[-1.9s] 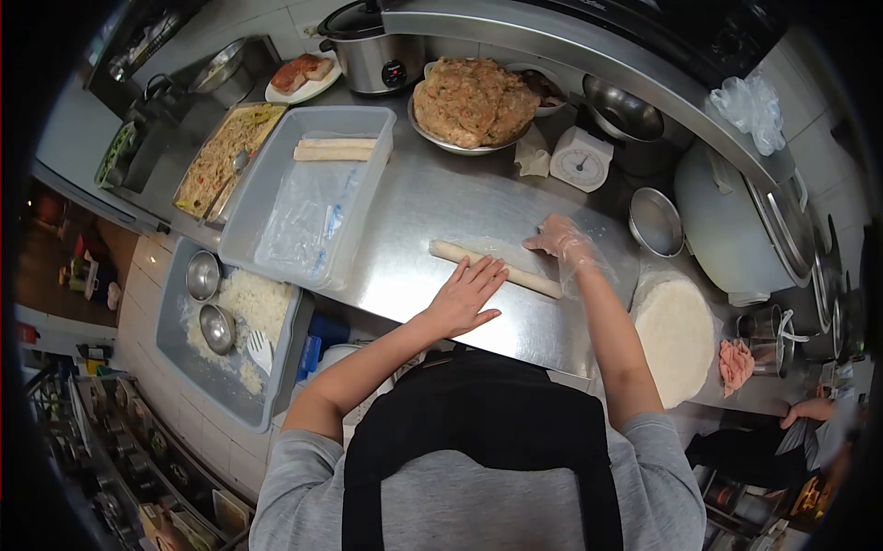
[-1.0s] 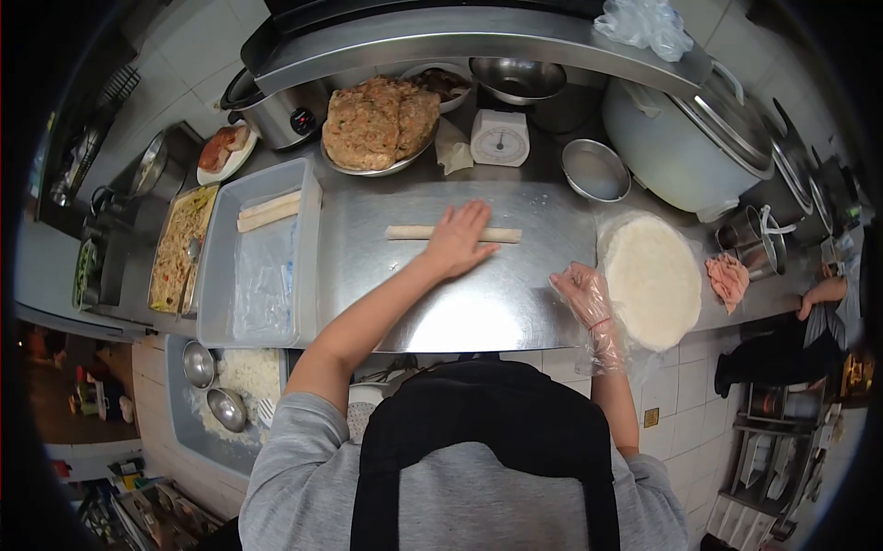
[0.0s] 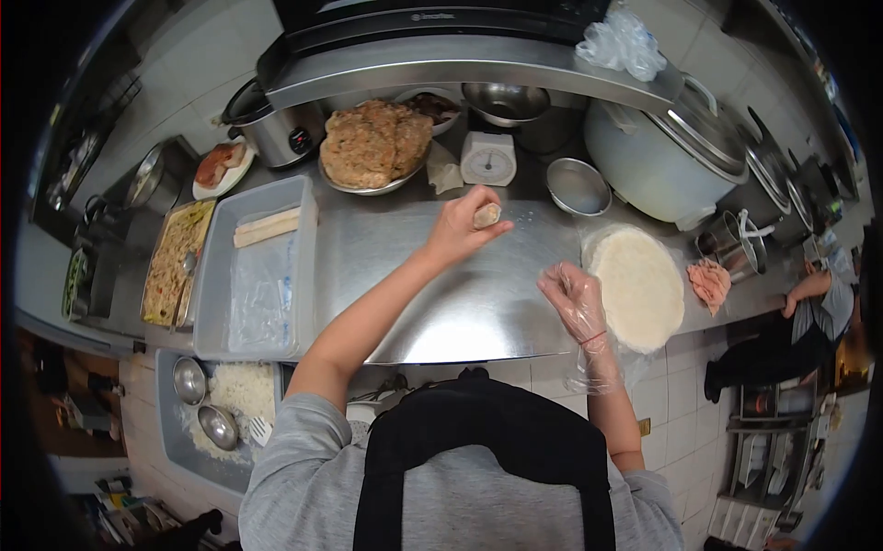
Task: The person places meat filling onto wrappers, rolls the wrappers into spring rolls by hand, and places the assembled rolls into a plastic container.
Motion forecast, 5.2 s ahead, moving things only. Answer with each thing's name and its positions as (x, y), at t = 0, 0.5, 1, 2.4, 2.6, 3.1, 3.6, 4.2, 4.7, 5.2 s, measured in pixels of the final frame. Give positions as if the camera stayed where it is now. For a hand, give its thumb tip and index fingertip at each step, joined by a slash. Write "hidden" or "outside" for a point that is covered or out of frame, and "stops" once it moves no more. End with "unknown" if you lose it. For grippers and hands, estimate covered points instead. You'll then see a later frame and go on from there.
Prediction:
spring roll: (484, 218) (486, 282) (496, 284) (566, 324) (584, 312) (596, 327) (608, 342) (611, 338) (584, 324) (499, 310)
left hand: (507, 219)/(494, 210) (526, 262)/(532, 256) (545, 270)/(521, 275) (610, 320)/(591, 320) (614, 325)/(601, 324) (603, 327)/(606, 312) (621, 353)/(622, 345) (621, 336)/(630, 331) (601, 308)/(601, 279) (479, 316)/(505, 316)
right hand: (541, 284)/(550, 282) (508, 275)/(508, 252) (529, 302)/(537, 269) (554, 349)/(546, 328) (598, 362)/(617, 328) (578, 354)/(604, 328) (601, 368)/(612, 337) (621, 368)/(624, 339) (593, 356)/(563, 319) (550, 281)/(540, 267)

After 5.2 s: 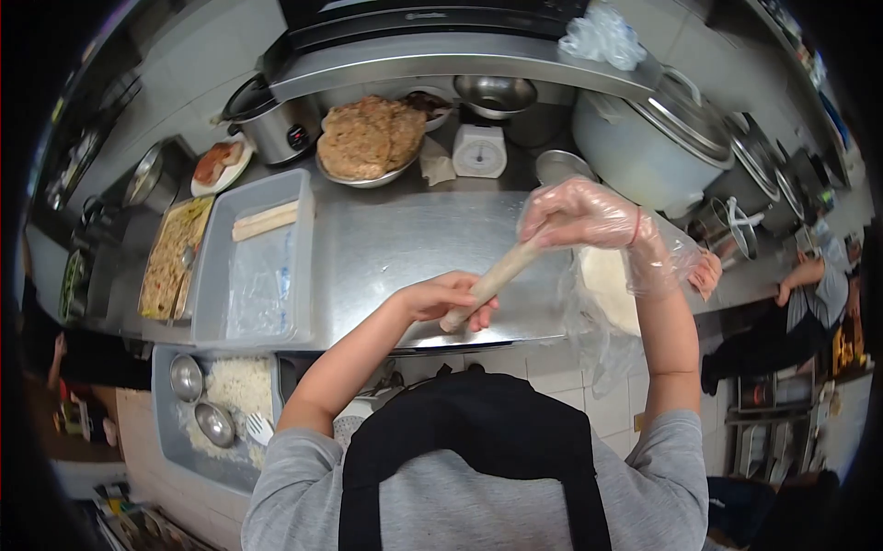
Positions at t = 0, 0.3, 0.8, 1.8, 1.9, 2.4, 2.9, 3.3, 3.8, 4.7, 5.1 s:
spring roll: (491, 282) (447, 254) (425, 245) (416, 248) (418, 255) (388, 243) (393, 254) (400, 276) (409, 260) (429, 257) (398, 245)
left hand: (473, 289)/(498, 293) (486, 241)/(483, 242) (459, 229)/(460, 223) (451, 230)/(434, 192) (447, 224)/(431, 180) (434, 216)/(419, 230) (437, 235)/(437, 231) (450, 251)/(424, 261) (452, 234)/(432, 198) (458, 242)/(446, 251) (432, 228)/(425, 234)
right hand: (539, 250)/(529, 238) (496, 218)/(486, 192) (453, 273)/(440, 239) (430, 264)/(424, 238) (427, 274)/(418, 270) (449, 255)/(436, 220) (408, 268)/(401, 236) (445, 263)/(423, 242) (430, 263)/(427, 241) (448, 264)/(434, 238) (411, 249)/(405, 228)

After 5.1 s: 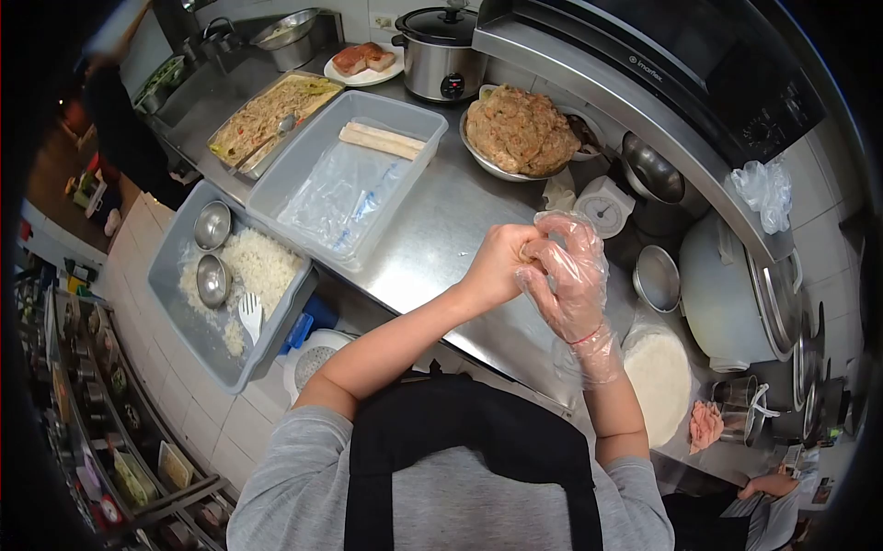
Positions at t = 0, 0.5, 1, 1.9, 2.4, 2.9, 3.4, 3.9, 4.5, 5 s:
spring roll: (521, 262) (421, 217) (325, 182) (372, 152) stops
left hand: (548, 261)/(538, 261) (452, 178)/(447, 176) (297, 177)/(314, 185) (360, 158)/(367, 152) (394, 158)/(401, 153) (405, 142)/(411, 132) (572, 359)/(582, 346) (490, 433)/(502, 420) (320, 442)/(327, 434) (330, 470)/(338, 462)
right hand: (526, 271)/(532, 248) (428, 201)/(441, 168) (355, 179)/(350, 165) (403, 115)/(409, 118) (471, 152)/(477, 151) (594, 287)/(600, 293) (612, 391)/(643, 364) (625, 394)/(641, 378) (534, 434)/(549, 422) (444, 490)/(453, 485)

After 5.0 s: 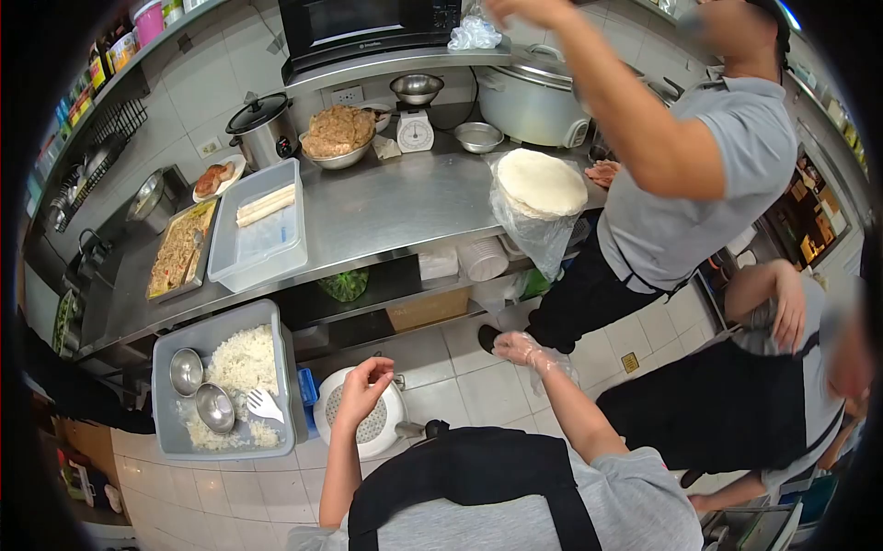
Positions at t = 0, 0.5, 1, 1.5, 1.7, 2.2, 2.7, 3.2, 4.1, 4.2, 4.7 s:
left hand: (392, 376)/(392, 365) (423, 393)/(422, 379) (403, 389)/(399, 373) (414, 383)/(410, 364) (402, 382)/(399, 365) (396, 381)/(392, 365) (398, 360)/(393, 342) (394, 367)/(390, 351) (380, 383)/(375, 365) (376, 385)/(370, 367) (364, 402)/(353, 384)
right hand: (494, 354)/(498, 349) (539, 398)/(545, 396) (536, 405)/(543, 404) (546, 411)/(553, 410) (551, 416)/(550, 411) (540, 394)/(547, 393) (536, 380)/(541, 385) (545, 396)/(553, 395) (539, 399)/(540, 396) (537, 396)/(536, 393) (482, 359)/(483, 356)

